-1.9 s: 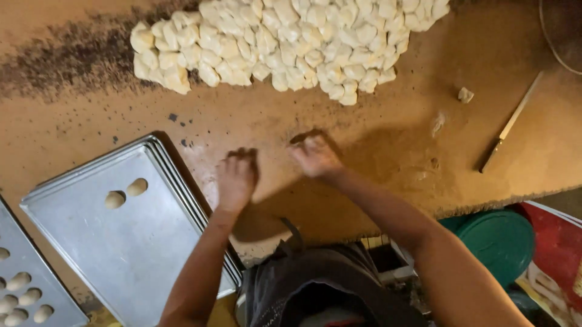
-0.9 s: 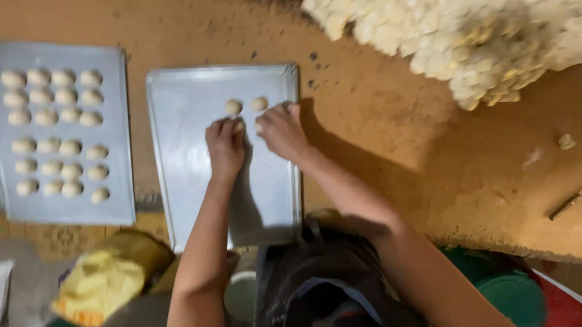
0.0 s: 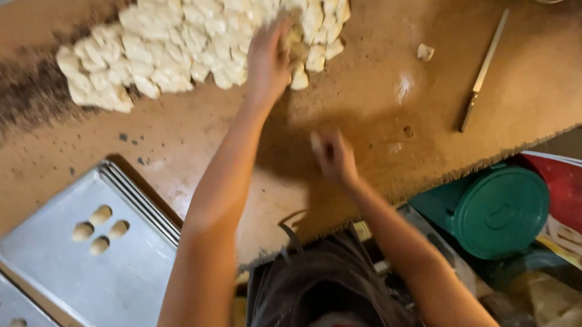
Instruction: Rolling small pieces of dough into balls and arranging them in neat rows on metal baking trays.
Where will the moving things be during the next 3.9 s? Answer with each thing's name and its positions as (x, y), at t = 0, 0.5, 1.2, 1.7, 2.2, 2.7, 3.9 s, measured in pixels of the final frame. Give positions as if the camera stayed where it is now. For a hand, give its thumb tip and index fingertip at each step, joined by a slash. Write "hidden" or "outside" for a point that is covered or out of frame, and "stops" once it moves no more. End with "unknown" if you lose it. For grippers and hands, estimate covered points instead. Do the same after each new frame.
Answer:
small dough ball: hidden hidden hidden (198, 191) (121, 251) (119, 257) (119, 257)
small dough ball: (316, 143) hidden hidden (267, 139) (138, 239) stops
left hand: (279, 47)/(285, 27) (229, 161)/(220, 149) (194, 150)/(189, 144) (201, 191)/(196, 182) (127, 250)/(108, 251) (211, 132)/(207, 123) (210, 154)/(202, 144)
right hand: (320, 139)/(325, 136) (284, 141)/(289, 135) (262, 116)/(265, 115) (263, 147)/(253, 132) (140, 247)/(131, 240) (250, 60)/(234, 51) (281, 133)/(283, 130)

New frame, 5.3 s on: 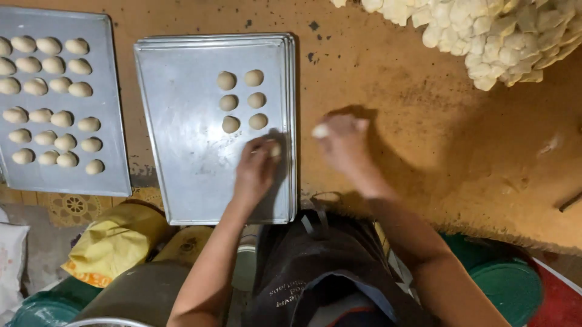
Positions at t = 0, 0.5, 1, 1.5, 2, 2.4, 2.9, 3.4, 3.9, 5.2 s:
small dough ball: (275, 151) (231, 149) stops
small dough ball: (320, 132) (261, 157) stops
small dough ball: hidden hidden hidden hidden hidden hidden hidden (255, 176) hidden (234, 176)
small dough ball: hidden hidden (493, 74) hidden hidden hidden hidden (291, 166) (262, 179) (262, 179)
left hand: (278, 154)/(277, 142) (256, 145)/(245, 133) (458, 43)/(468, 41) (368, 140)/(363, 123) (366, 98)/(361, 89) (351, 85)/(345, 82) (366, 55)/(359, 51) (260, 181)/(259, 172) (262, 162)/(255, 154) (363, 138)/(364, 130)
right hand: (326, 134)/(324, 125) (366, 121)/(363, 118) (496, 80)/(502, 70) (426, 157)/(435, 158) (425, 113)/(430, 110) (418, 85)/(420, 81) (415, 57)/(423, 55) (295, 171)/(291, 160) (386, 129)/(387, 127) (422, 127)/(425, 126)

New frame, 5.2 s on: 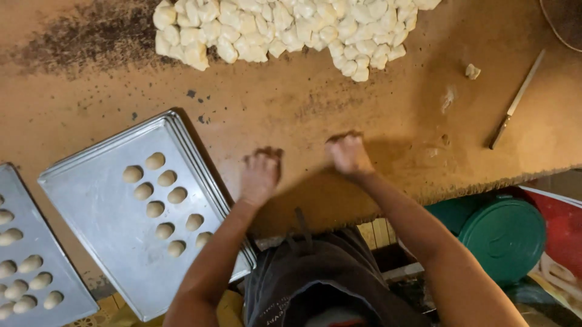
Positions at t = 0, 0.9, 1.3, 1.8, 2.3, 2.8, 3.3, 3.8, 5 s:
small dough ball: hidden (258, 148) (190, 265) stops
small dough ball: hidden (326, 120) (217, 258) stops
small dough ball: hidden hidden hidden hidden (343, 94) hidden hidden hidden (92, 207)
small dough ball: hidden hidden hidden hidden (386, 118) hidden hidden hidden (116, 186)
left hand: (282, 163)/(279, 156) (265, 152)/(267, 144) (194, 270)/(191, 264) (237, 213)/(233, 206) (342, 93)/(349, 78) (283, 143)/(280, 135) (279, 116)/(273, 111) (273, 124)/(268, 116) (101, 210)/(71, 208)
right hand: (326, 133)/(328, 131) (319, 126)/(315, 113) (214, 263)/(213, 259) (336, 127)/(333, 125) (389, 117)/(393, 116) (322, 133)/(328, 129) (296, 101)/(296, 102) (276, 96)/(284, 103) (129, 144)/(126, 135)

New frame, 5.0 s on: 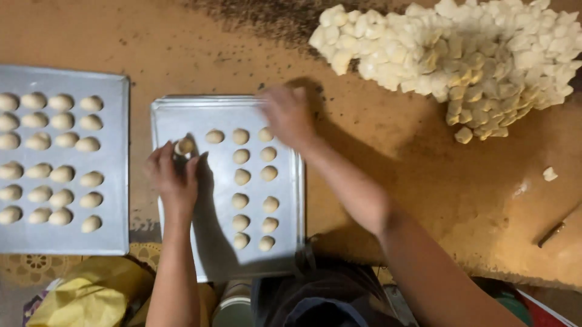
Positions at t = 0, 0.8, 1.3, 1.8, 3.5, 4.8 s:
small dough ball: hidden (318, 99) hidden hidden (191, 166) (191, 166)
small dough ball: hidden (421, 211) hidden hidden (217, 160) (217, 160)
left hand: (195, 153)/(175, 140) (332, 107)/(320, 97) (388, 166)/(377, 162) (369, 147)/(370, 141) (290, 93)/(286, 87) (347, 157)/(347, 157)
right hand: (259, 104)/(260, 95) (419, 211)/(421, 210) (401, 164)/(402, 160) (408, 150)/(408, 150) unknown

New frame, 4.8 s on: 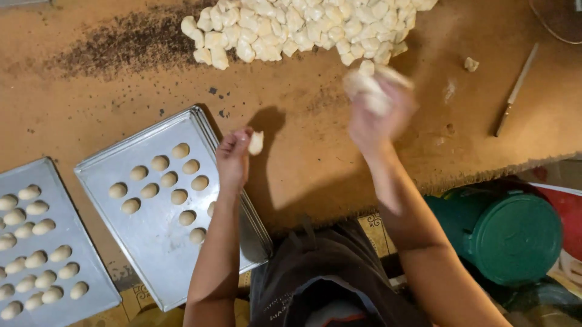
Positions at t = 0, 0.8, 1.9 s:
small dough ball: (256, 143) hidden (164, 207)
small dough ball: (375, 98) hidden (193, 187)
irregular dough piece: (356, 82) (322, 55) (322, 55)
left hand: (251, 136)/(250, 136) (273, 110)/(270, 100) (171, 208)/(167, 208)
right hand: (363, 112)/(372, 107) (327, 97)/(326, 90) (200, 190)/(192, 182)

